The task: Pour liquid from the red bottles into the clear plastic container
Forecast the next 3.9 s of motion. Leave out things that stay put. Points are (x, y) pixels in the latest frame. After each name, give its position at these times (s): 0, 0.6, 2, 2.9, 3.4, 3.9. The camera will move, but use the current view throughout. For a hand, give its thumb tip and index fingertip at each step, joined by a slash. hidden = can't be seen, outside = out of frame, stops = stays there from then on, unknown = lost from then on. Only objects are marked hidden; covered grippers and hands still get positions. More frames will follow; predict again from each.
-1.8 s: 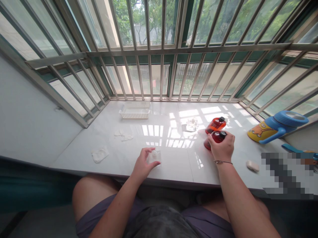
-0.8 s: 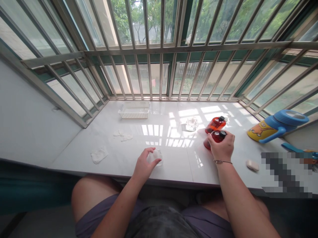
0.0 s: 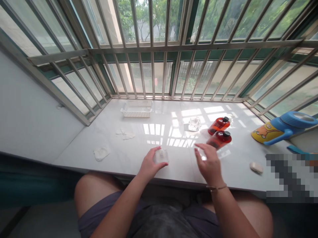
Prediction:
clear square container: (161, 157) (165, 158) (164, 157) (183, 149) (197, 139) (197, 139)
left hand: (167, 163)/(160, 148) (170, 165)/(164, 150) (167, 163)/(165, 150) (160, 160)/(159, 159) (150, 151)/(152, 151) unknown
right hand: (196, 152)/(196, 144) (176, 164)/(176, 151) (167, 159)/(170, 148) (184, 144)/(190, 147) (177, 154)/(180, 144) (152, 173)/(150, 158)

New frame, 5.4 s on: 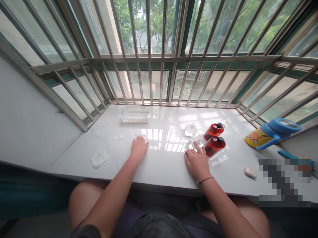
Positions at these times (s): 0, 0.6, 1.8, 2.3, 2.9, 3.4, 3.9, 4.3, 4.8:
clear square container: (197, 142) (197, 143) (204, 145) stops
clear square container: (191, 130) (191, 130) (191, 130) (188, 130) (158, 141) (139, 157) stops
red bottle: (214, 131) (214, 131) (214, 131) (214, 131) (214, 131) (214, 131) (212, 132) (182, 133) (164, 138)
small white tissue: (142, 138) (154, 142) (127, 143) stops
left hand: (147, 144)/(144, 138) (156, 151)/(156, 144) (138, 156)/(141, 153) (125, 165)/(122, 175) stops
right hand: (187, 154)/(186, 156) (187, 154)/(186, 156) (193, 153)/(193, 157) (182, 132)/(191, 125) (154, 140)/(154, 135) (150, 147)/(148, 139) (212, 108)/(214, 107) (178, 126)/(182, 124) (179, 157)/(175, 153)

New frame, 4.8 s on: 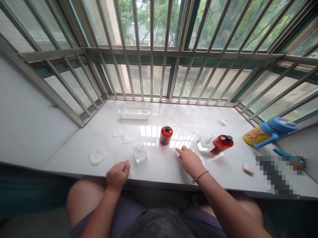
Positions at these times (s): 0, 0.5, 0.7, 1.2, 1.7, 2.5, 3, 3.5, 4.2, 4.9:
red bottle: (166, 136) (166, 136) (166, 136) (166, 136) (166, 136) (166, 136) (166, 136) (169, 141) (184, 159) (184, 159)
black bottle cap: (168, 129) (168, 129) (168, 129) (168, 129) (168, 129) (168, 129) (168, 129) (171, 135) (188, 155) (188, 156)
left hand: (127, 161)/(124, 172) (127, 161)/(124, 171) (127, 161)/(124, 171) (127, 161)/(124, 171) (127, 161)/(124, 171) (127, 161)/(124, 172) (126, 160)/(126, 166) (140, 153)/(137, 145) (146, 151)/(139, 145) (146, 151)/(139, 145)
right hand: (181, 155)/(176, 150) (177, 164)/(177, 164) (179, 171)/(177, 172) (179, 157)/(177, 151) (170, 174)/(168, 166) (168, 197)/(171, 201) (171, 148)/(169, 144) (164, 140)/(167, 134) (179, 158)/(183, 151) (179, 157)/(184, 151)

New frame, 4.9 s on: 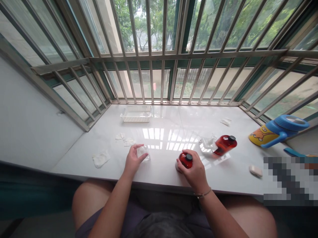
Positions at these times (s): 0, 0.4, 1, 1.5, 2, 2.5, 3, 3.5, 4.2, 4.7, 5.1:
red bottle: (185, 161) (185, 161) (185, 161) (185, 161) (185, 161) (185, 161) (182, 163) (179, 165) (176, 164) stops
black bottle cap: (189, 157) (189, 158) (189, 157) (189, 157) (189, 158) (189, 157) (185, 159) (178, 161) (178, 161) (180, 161) (149, 152)
small translucent cap: (142, 149) (142, 148) (130, 142) (137, 143) (128, 140) hidden hidden hidden hidden hidden hidden
left hand: (147, 153)/(140, 147) (147, 153)/(141, 146) (135, 144)/(133, 139) (140, 145)/(139, 141) (133, 142)/(131, 136) (127, 141)/(129, 136) (162, 154)/(168, 148) (177, 166)/(183, 155) (182, 171)/(177, 156) (179, 166)/(178, 161) (150, 155)/(148, 150)
right hand: (180, 159)/(184, 152) (180, 159)/(184, 152) (180, 159)/(184, 152) (180, 159)/(184, 152) (180, 159)/(184, 152) (179, 159)/(184, 152) (175, 163)/(180, 153) (173, 165)/(183, 149) (168, 167)/(180, 149) (168, 167)/(178, 151) (169, 166)/(175, 154)

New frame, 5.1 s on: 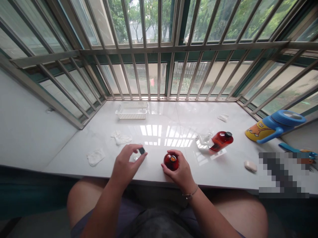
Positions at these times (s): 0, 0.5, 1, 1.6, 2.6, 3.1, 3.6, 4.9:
clear square container: (138, 156) (138, 156) (139, 155) (171, 178) (199, 177) (192, 176) (185, 172) (182, 173)
red bottle: (171, 161) (174, 153) (174, 153) (174, 153) (165, 157) (161, 163) (158, 168) (160, 172)
black bottle cap: (142, 151) (120, 159) stops
left hand: (144, 153)/(142, 148) (128, 160)/(124, 149) (143, 158)/(138, 148) (174, 195)/(170, 163) (175, 171)/(165, 147) (164, 172)/(161, 154) (154, 177)/(161, 157) (156, 183)/(163, 161)
right hand: (164, 164)/(170, 152) (167, 155)/(173, 144) (180, 169)/(185, 160) (164, 188)/(174, 161) (188, 183)/(200, 167) (183, 183)/(194, 166) (178, 181)/(186, 162) (180, 179)/(179, 160)

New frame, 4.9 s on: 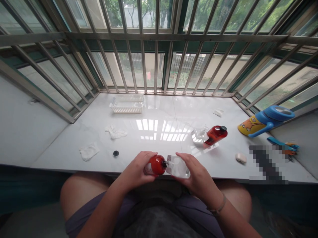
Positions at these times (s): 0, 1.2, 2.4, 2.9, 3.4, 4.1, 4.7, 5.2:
clear square container: (178, 167) (177, 165) (177, 164) (177, 163) (178, 155) (178, 144) stops
red bottle: (156, 166) (155, 165) (155, 164) (155, 164) (155, 156) (150, 146) (153, 148) (152, 155)
left hand: (152, 176)/(158, 155) (158, 177)/(158, 154) (157, 176)/(158, 154) (157, 177)/(157, 154) (158, 168)/(157, 147) (154, 156)/(151, 136) (157, 159)/(155, 138) (156, 169)/(152, 142)
right hand: (175, 172)/(175, 154) (177, 170)/(174, 151) (178, 170)/(173, 150) (178, 169)/(173, 150) (174, 164)/(177, 145) (174, 153)/(180, 135) (175, 150)/(175, 135) (173, 152)/(180, 134)

